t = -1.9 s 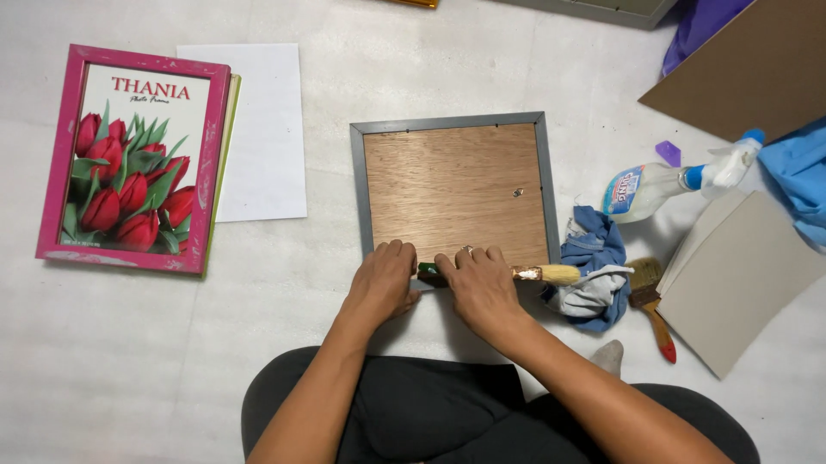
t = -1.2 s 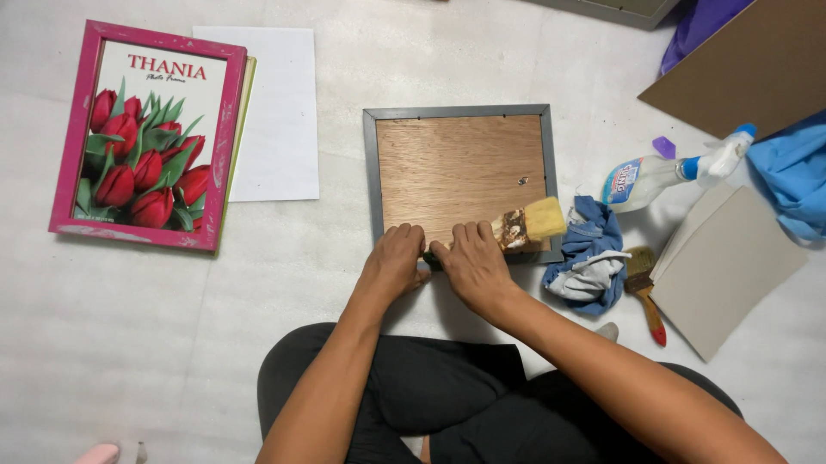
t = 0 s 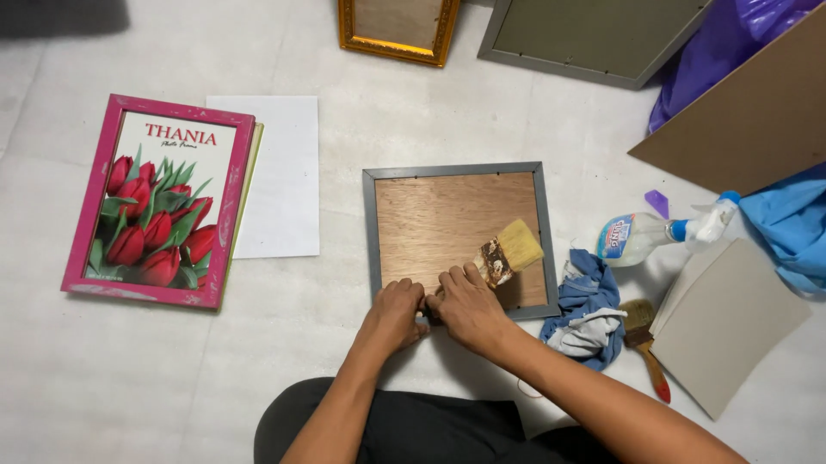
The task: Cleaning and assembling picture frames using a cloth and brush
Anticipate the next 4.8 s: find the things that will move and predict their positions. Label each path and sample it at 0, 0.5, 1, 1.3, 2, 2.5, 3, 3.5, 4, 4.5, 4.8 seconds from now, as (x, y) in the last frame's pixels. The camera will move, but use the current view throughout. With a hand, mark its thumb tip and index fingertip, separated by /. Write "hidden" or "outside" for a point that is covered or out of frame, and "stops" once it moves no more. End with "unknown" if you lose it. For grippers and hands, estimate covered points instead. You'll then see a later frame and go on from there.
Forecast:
gray picture frame: (460, 242) (458, 241) (451, 241) (445, 231) (447, 232) (445, 232) (447, 229) (448, 230) (448, 231) (452, 251) (449, 253)
plywood backing board: (460, 241) (458, 240) (451, 240) (445, 231) (447, 231) (445, 230) (447, 228) (448, 228) (447, 231) (451, 251) (449, 253)
wide paintbrush with green-tipped handle: (485, 269) (482, 262) (541, 268) (610, 297) (570, 276) (566, 276) (565, 268) (582, 293) (597, 310) (582, 313) (584, 306)
left hand: (426, 332)/(419, 309) (425, 331)/(418, 312) (420, 332)/(414, 314) (397, 314)/(395, 298) (476, 325)/(485, 288) (475, 306)/(483, 288) (476, 304)/(483, 286) (473, 297)/(465, 263) (369, 244)/(348, 241) (378, 259)/(359, 278) (372, 261)/(355, 265)
right hand: (442, 303)/(435, 300) (437, 311)/(441, 304) (471, 278)/(467, 262) (531, 293)/(525, 279) (506, 301)/(512, 295) (510, 290)/(515, 294) (507, 293)/(511, 294) (507, 278)/(504, 266) (524, 272)/(541, 263) (535, 270)/(549, 270) (536, 247)/(550, 253)

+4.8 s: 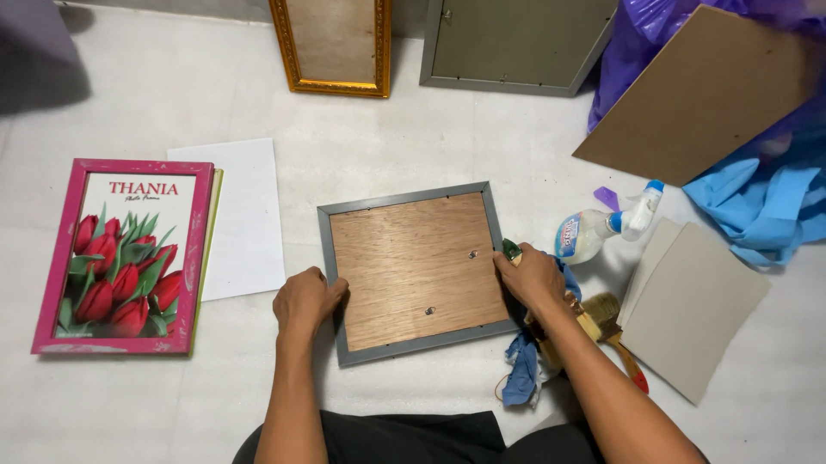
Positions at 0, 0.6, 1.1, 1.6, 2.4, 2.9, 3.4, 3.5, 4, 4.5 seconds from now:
wide paintbrush with green-tipped handle: (549, 307) (542, 309) (542, 312) (536, 297) (487, 307) (476, 298) (456, 290) (457, 289) (514, 292) (483, 372)
left hand: (338, 287)/(324, 293) (354, 288)/(332, 299) (365, 288)/(330, 290) (381, 272)/(339, 235) (445, 317)/(422, 251) (442, 316)/(424, 251) (419, 302)/(426, 251) (419, 305)/(425, 251) (448, 313)/(423, 253) (353, 247)/(321, 229)
right hand: (496, 256)/(513, 260) (488, 270)/(516, 262) (489, 269)/(514, 264) (515, 236)/(517, 254) (508, 252)/(486, 271) (498, 259)/(474, 263) (496, 257)/(477, 259) (496, 257)/(477, 259) (507, 236)/(514, 248) (472, 328)/(467, 332)

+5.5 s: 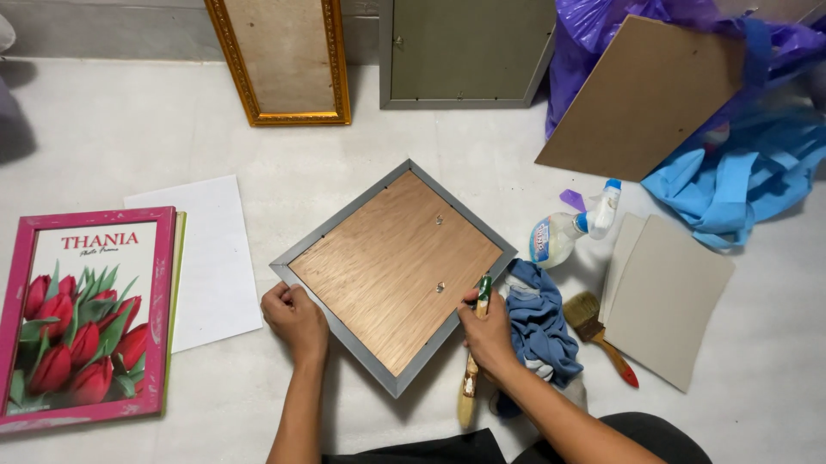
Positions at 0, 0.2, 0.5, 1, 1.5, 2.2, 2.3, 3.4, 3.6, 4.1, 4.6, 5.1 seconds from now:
gray picture frame: (399, 272) (409, 266) (415, 264) (420, 268) (427, 308) (419, 322) (418, 326) (425, 322) (422, 321) stops
plywood backing board: (399, 272) (409, 266) (415, 264) (420, 268) (427, 308) (419, 322) (418, 326) (425, 322) (422, 321) stops
wide paintbrush with green-tipped handle: (474, 353) (482, 344) (489, 337) (492, 338) (513, 331) (507, 334) (508, 330) (469, 262) (459, 249) (455, 242) (456, 240) (459, 250)
left hand: (297, 287)/(293, 285) (312, 298)/(312, 298) (321, 298)/(321, 306) (344, 283)/(316, 261) (375, 349)/(351, 366) (375, 345)/(350, 373) (368, 325)/(344, 343) (385, 257)/(366, 236) stops
right hand: (461, 308)/(468, 301) (469, 296)/(493, 289) (472, 297)/(493, 289) (487, 299)/(488, 301) (499, 287)/(501, 278) (484, 286)/(489, 281) (481, 277)/(495, 278) (410, 258)/(415, 246) (414, 246)/(416, 246) (410, 241)/(418, 251) (411, 239)/(416, 248) (411, 248)/(420, 254)

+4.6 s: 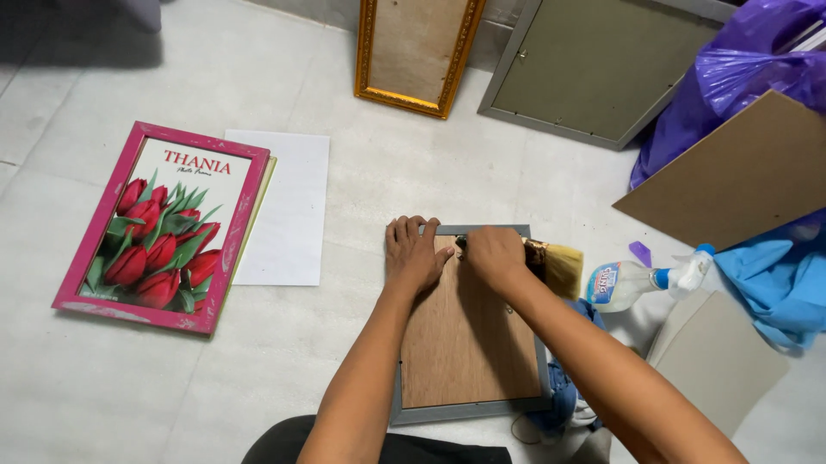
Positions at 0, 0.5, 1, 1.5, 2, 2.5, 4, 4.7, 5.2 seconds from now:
wide paintbrush with green-tipped handle: (524, 255) (521, 266) (518, 278) (551, 402) (523, 380) (534, 375) (483, 278) (470, 249) (476, 260)
left hand: (450, 251)/(434, 226) (450, 251)/(435, 226) (451, 250)/(436, 226) (450, 243)/(435, 232) (455, 241)/(450, 235) (462, 235)/(452, 214) (404, 289)/(387, 282) (391, 289)/(391, 282) (397, 289)/(391, 283)
right hand: (479, 242)/(481, 252) (474, 251)/(479, 259) (467, 250)/(474, 255) (489, 358)/(493, 353) (467, 353)/(475, 356) (477, 352)/(479, 344) (439, 277)/(427, 264) (423, 265)/(431, 271) (421, 277)/(433, 275)

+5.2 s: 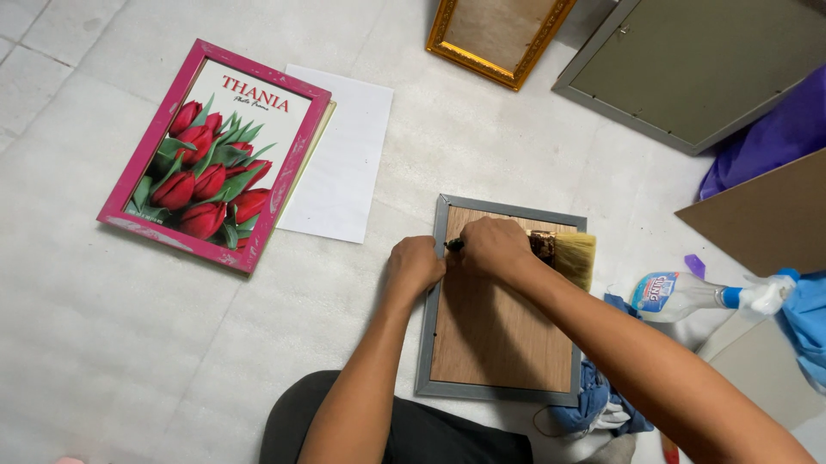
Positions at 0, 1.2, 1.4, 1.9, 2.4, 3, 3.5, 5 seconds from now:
gray picture frame: (505, 299) (502, 307) (501, 307) (505, 307) (503, 305) (521, 288) (523, 279) (523, 280)
plywood backing board: (505, 299) (502, 307) (501, 307) (505, 307) (503, 305) (521, 288) (523, 279) (523, 280)
wide paintbrush with green-tipped handle: (529, 247) (545, 374) (543, 372) (549, 374) (569, 371) (570, 367) (557, 361) (531, 328)
left hand: (438, 263)/(431, 255) (437, 245)/(427, 251) (435, 245)/(427, 254) (445, 245)/(423, 253) (442, 237)/(424, 252) (462, 256)/(446, 230) (439, 311)/(423, 297) (436, 303)/(432, 293)
right hand: (466, 255)/(479, 255) (473, 330)/(484, 323) (472, 330)/(484, 324) (473, 332)/(485, 325) (492, 326)/(488, 321) (495, 329)/(491, 324) (490, 328)/(484, 312) (476, 314)/(467, 298)

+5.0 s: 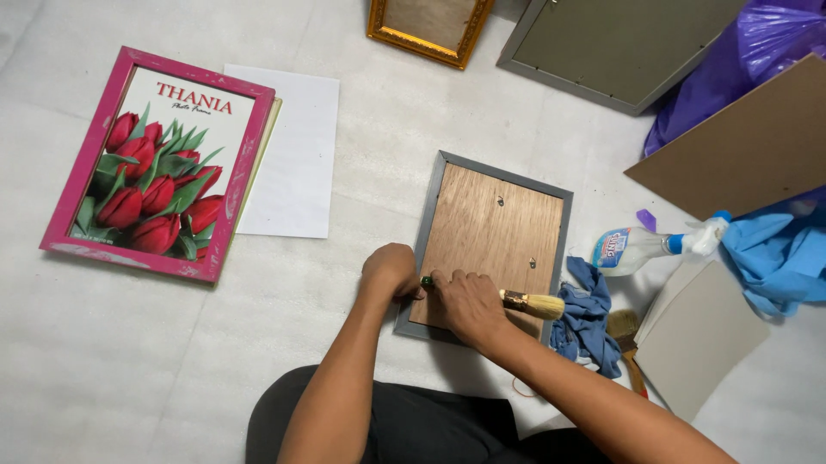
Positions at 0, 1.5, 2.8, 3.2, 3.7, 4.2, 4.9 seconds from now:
gray picture frame: (488, 253) (494, 260) (497, 265) (497, 265) (498, 265) (502, 274) (502, 274)
plywood backing board: (488, 253) (485, 260) (487, 264) (486, 265) (486, 263) (492, 264) (539, 166)
wide paintbrush with green-tipped handle: (499, 296) (534, 350) (611, 345) (630, 346) stops
left hand: (408, 285)/(403, 277) (413, 292)/(393, 284) (419, 286)/(393, 283) (423, 287)/(401, 266) (437, 269)/(421, 264) (458, 248)/(448, 253) (398, 211)/(428, 205)
right hand: (449, 292)/(439, 278) (440, 331)/(454, 291) (570, 301)/(581, 286) (558, 283)/(570, 271) (528, 291)/(542, 292) (531, 286)/(544, 289) (575, 243)/(568, 227)

